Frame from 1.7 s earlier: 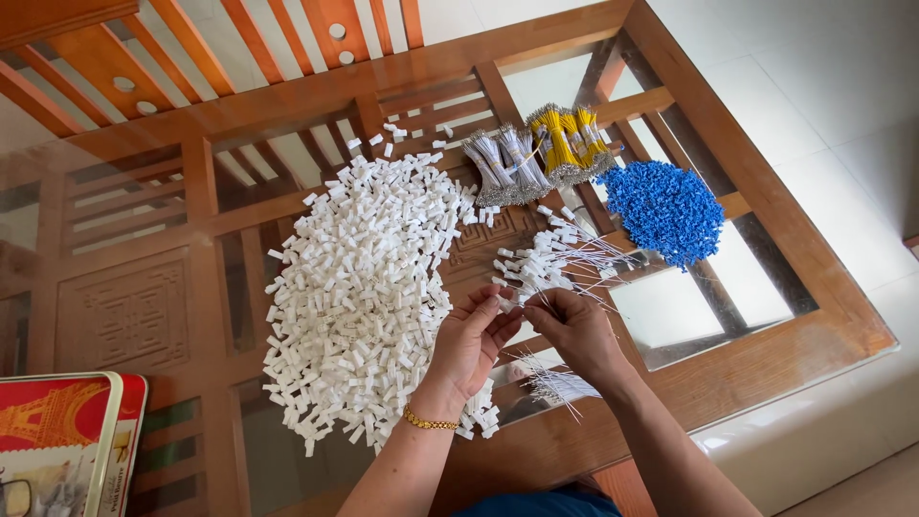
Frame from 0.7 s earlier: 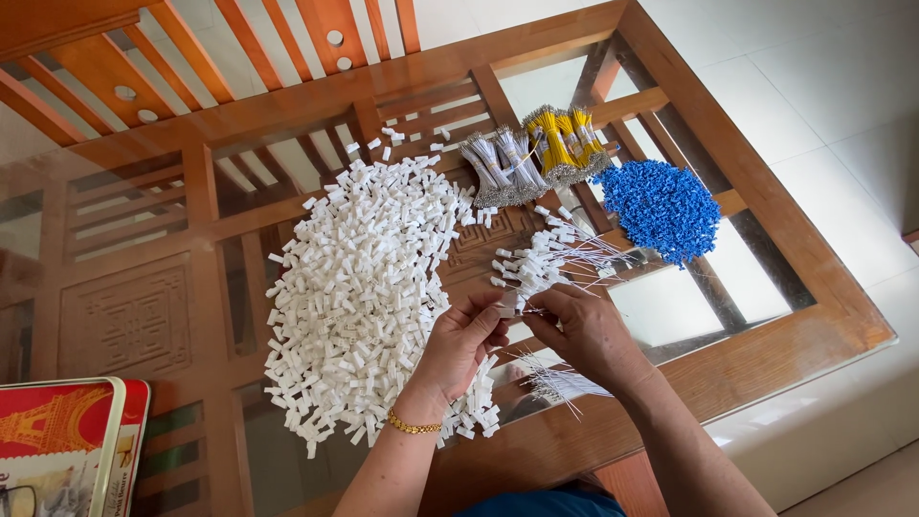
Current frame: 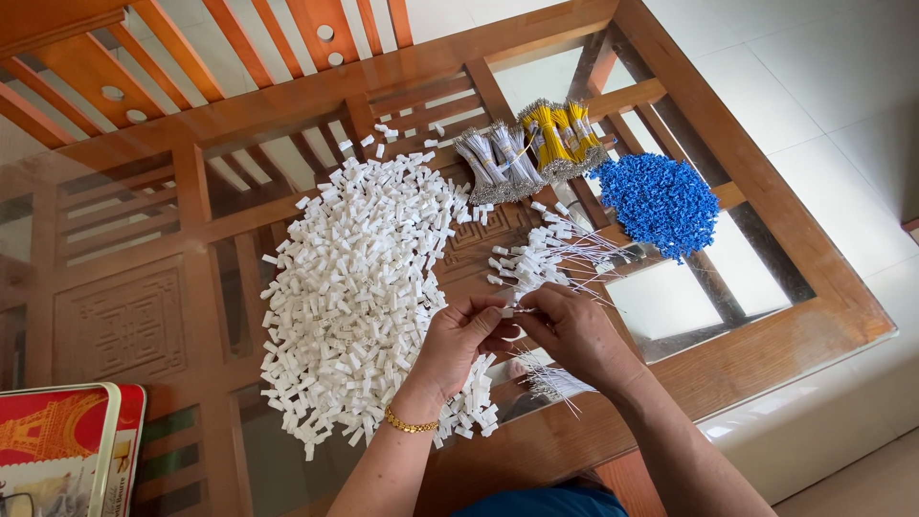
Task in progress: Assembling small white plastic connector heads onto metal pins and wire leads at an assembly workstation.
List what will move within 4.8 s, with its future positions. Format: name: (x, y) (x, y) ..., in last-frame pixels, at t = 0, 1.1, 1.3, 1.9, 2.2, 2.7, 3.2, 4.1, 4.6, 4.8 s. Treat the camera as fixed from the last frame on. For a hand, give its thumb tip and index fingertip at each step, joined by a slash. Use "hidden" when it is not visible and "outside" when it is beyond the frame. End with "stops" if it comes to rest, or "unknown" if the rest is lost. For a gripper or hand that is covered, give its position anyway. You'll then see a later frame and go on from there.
small white plastic connector: (507, 312) (540, 265) hidden hidden hidden hidden hidden hidden hidden hidden
left hand: (497, 311)/(501, 304) (465, 320)/(465, 306) (489, 357)/(476, 336) (485, 329)/(481, 328) (505, 318)/(512, 312) (505, 310)/(510, 309) (494, 303)/(502, 299) (489, 301)/(489, 290) stops
right hand: (521, 320)/(520, 312) (549, 269)/(546, 261) (553, 268)/(548, 253) (526, 324)/(526, 312) (517, 322)/(520, 318) (515, 323)/(519, 316) (521, 315)/(524, 317) (520, 314)/(523, 309) (515, 316)/(517, 309) (511, 314)/(513, 305)

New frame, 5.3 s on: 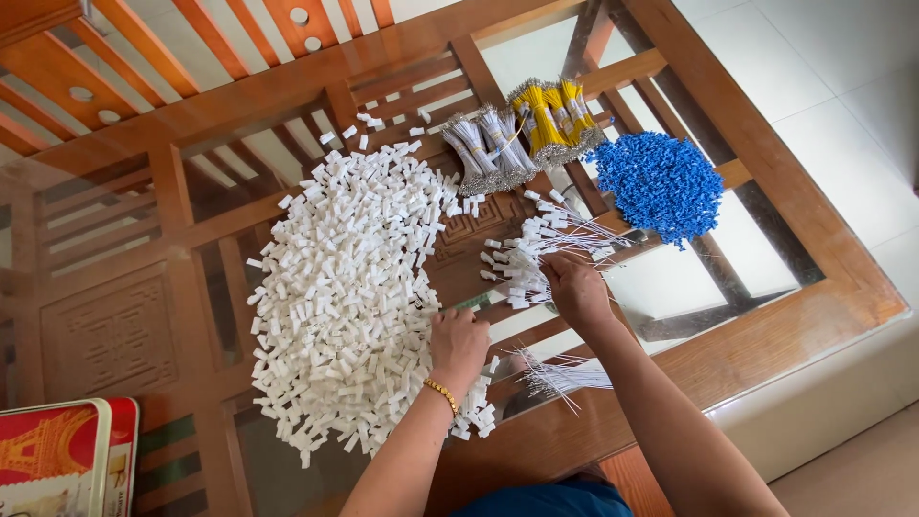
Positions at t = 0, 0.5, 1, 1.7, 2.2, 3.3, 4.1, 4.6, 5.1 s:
small white plastic connector: hidden (497, 295) (509, 304) (509, 302) (507, 304) (524, 278) hidden hidden hidden
small white plastic connector: hidden hidden hidden hidden hidden hidden (476, 354) (464, 310) (485, 290)
few thin white wire leads: hidden hidden hidden hidden hidden hidden (535, 349) (534, 314) (518, 320)
left hand: (486, 338)/(480, 334) (493, 309)/(493, 309) (504, 299)/(513, 301) (510, 305)/(505, 285) (508, 306)/(501, 285) (514, 344)/(498, 321) (493, 351)/(486, 346) (469, 319)/(469, 302) (494, 296)/(490, 279)
right hand: (538, 267)/(539, 262) (533, 290)/(533, 281) (523, 316)/(523, 305) (533, 312)/(535, 308) (529, 314)/(530, 314) (531, 277)/(535, 275) (530, 353)/(544, 350) (546, 323)/(539, 314) (527, 335)/(524, 328)

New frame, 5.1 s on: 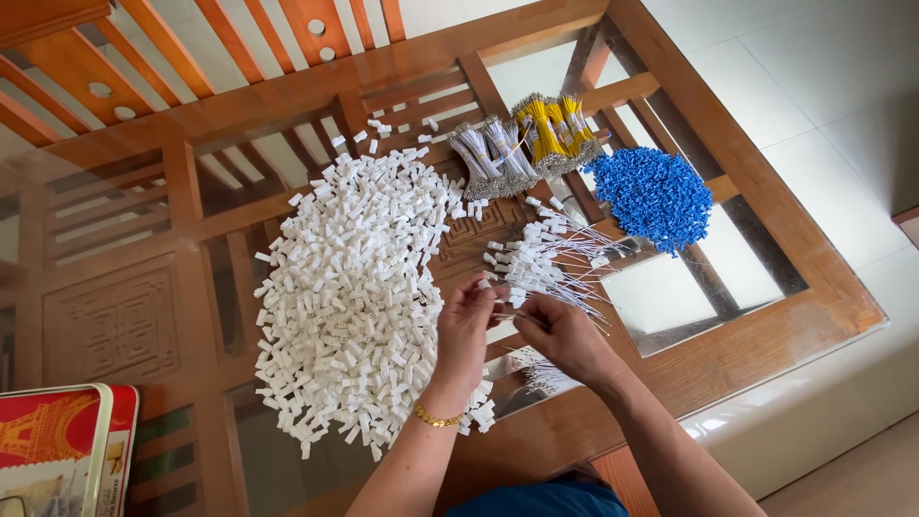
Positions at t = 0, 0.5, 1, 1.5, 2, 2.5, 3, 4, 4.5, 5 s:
small white plastic connector: (482, 284) (503, 290) (491, 282) (496, 284) (498, 287) (499, 288) hidden hidden hidden hidden
few thin white wire leads: (514, 314) (531, 291) (526, 287) (519, 288) (519, 286) (513, 282) (518, 287) (527, 297) stops
left hand: (491, 290)/(488, 275) (502, 298)/(505, 287) (478, 279)/(474, 274) (485, 282)/(478, 275) (488, 285)/(480, 280) (492, 286)/(483, 283) (481, 345)/(472, 331) (480, 310)/(474, 310) (487, 303)/(497, 287) (485, 297)/(492, 289)
right hand: (523, 329)/(520, 323) (518, 304)/(517, 296) (513, 296)/(520, 294) (512, 293)/(517, 288) (509, 294)/(512, 287) (509, 296)/(512, 293) (541, 255)/(539, 251) (527, 305)/(523, 301) stops

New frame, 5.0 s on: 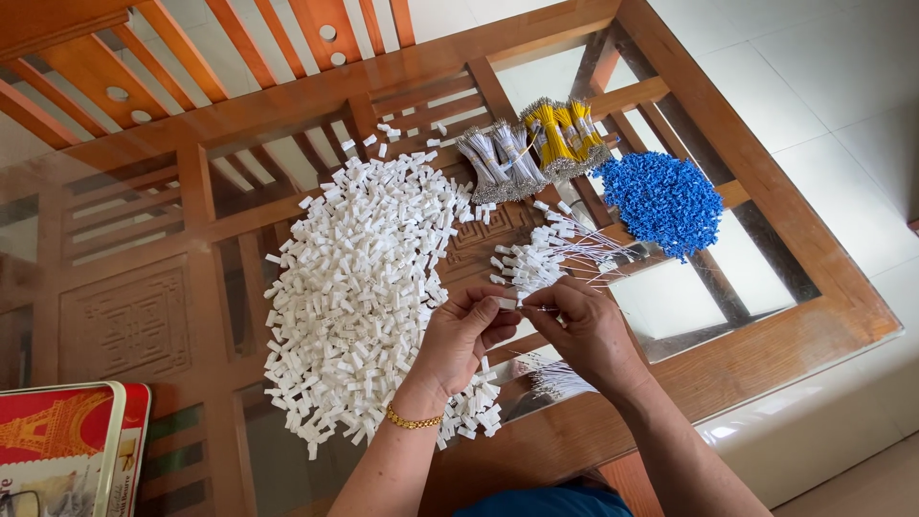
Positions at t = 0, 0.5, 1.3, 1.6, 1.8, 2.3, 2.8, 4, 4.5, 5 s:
small white plastic connector: (507, 303) (504, 297) (537, 256) hidden hidden hidden hidden hidden hidden hidden
small white plastic connector: hidden hidden hidden hidden (500, 299) (509, 294) (514, 298) (521, 292) hidden hidden
small bunch of white wire leads: hidden hidden hidden hidden hidden hidden hidden hidden (547, 369) (537, 332)
left hand: (493, 301)/(500, 292) (491, 300)/(492, 292) (498, 359)/(483, 349) (493, 349)/(486, 341) (493, 294)/(498, 289) (494, 291)/(497, 275) (499, 295)/(500, 278) (486, 299)/(480, 286) (493, 415)/(489, 386) (499, 355)/(500, 343)
right hand: (528, 311)/(528, 304) (526, 310)/(524, 301) (544, 263)/(540, 254) (550, 281)/(554, 268) (538, 315)/(537, 308) (534, 312)/(533, 305) (533, 310)/(534, 305) (534, 292)/(536, 288) (556, 382)/(558, 357) (546, 342)/(547, 335)

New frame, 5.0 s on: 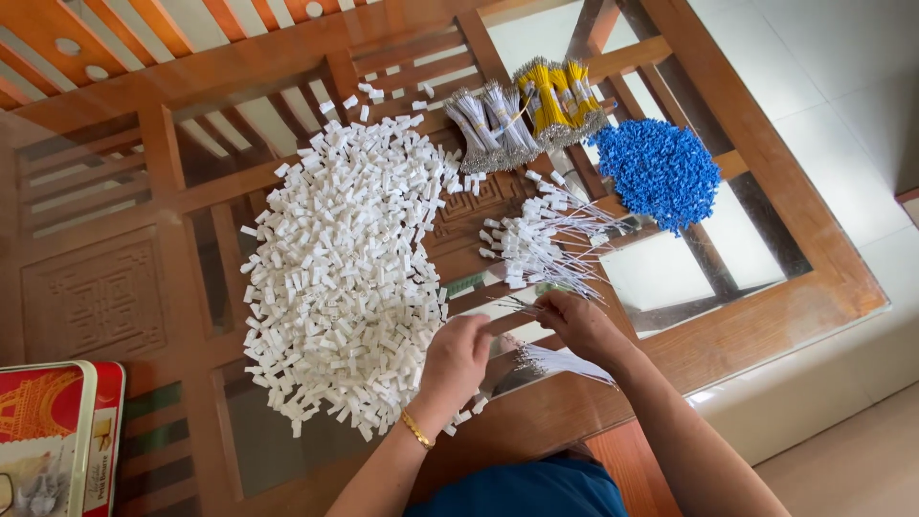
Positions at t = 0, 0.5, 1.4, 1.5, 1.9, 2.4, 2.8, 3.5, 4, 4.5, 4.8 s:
small bunch of white wire leads: (528, 309) (514, 299) (549, 279) (547, 276) (544, 274) (537, 271) (535, 270) (531, 268) (564, 231) (546, 253) (529, 273)
left hand: (490, 332)/(490, 320) (497, 257)/(526, 256) (498, 286)/(488, 278) (495, 280)/(490, 256) (484, 266)/(483, 255) (483, 265)/(483, 255) (482, 266)/(482, 256) (495, 274)/(493, 268) (460, 315)/(447, 300) (482, 290)/(481, 274) (487, 277)/(482, 261)
right hand: (537, 318)/(539, 311) (506, 322)/(506, 320) (524, 285)/(533, 292) (522, 284)/(531, 292) (518, 281)/(529, 296) (512, 285)/(527, 287) (516, 285)/(532, 284) (516, 282)/(529, 287) (561, 241)/(560, 232) (540, 263)/(538, 263) (516, 289)/(518, 291)

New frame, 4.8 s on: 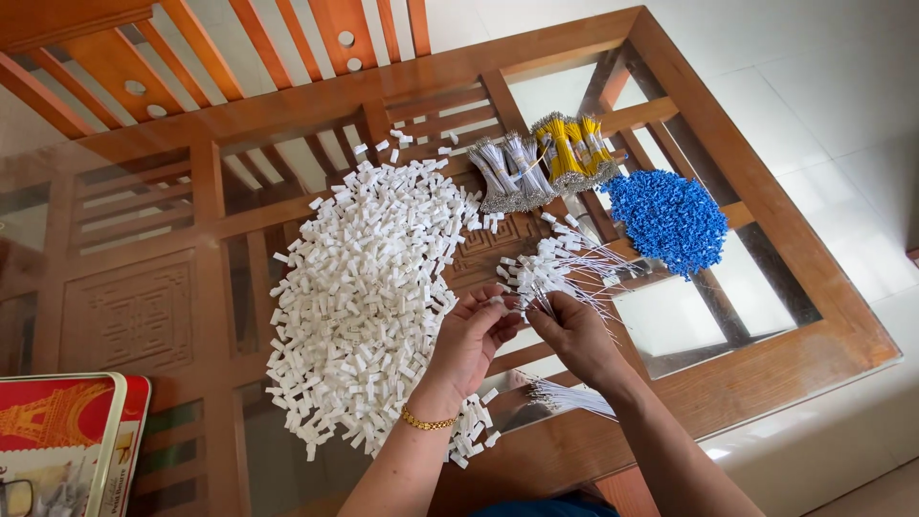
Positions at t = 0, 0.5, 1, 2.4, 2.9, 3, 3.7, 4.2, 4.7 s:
small bunch of white wire leads: (543, 303) (544, 302) (551, 303) (576, 264) (570, 294) (567, 295) (556, 301) stops
left hand: (502, 304)/(498, 290) (513, 305)/(515, 304) (493, 294)/(496, 282) (482, 320)/(477, 293) (502, 305)/(504, 296) (504, 304)/(508, 293) (518, 306)/(520, 301) (501, 296)/(503, 282) (509, 302)/(506, 293)
right hand: (530, 317)/(532, 320) (530, 314)/(530, 318) (534, 316)/(536, 320) (569, 273)/(575, 284) (554, 303)/(556, 310) (543, 310)/(545, 316) (528, 313)/(533, 318) (538, 313)/(540, 319) (531, 314)/(537, 316)

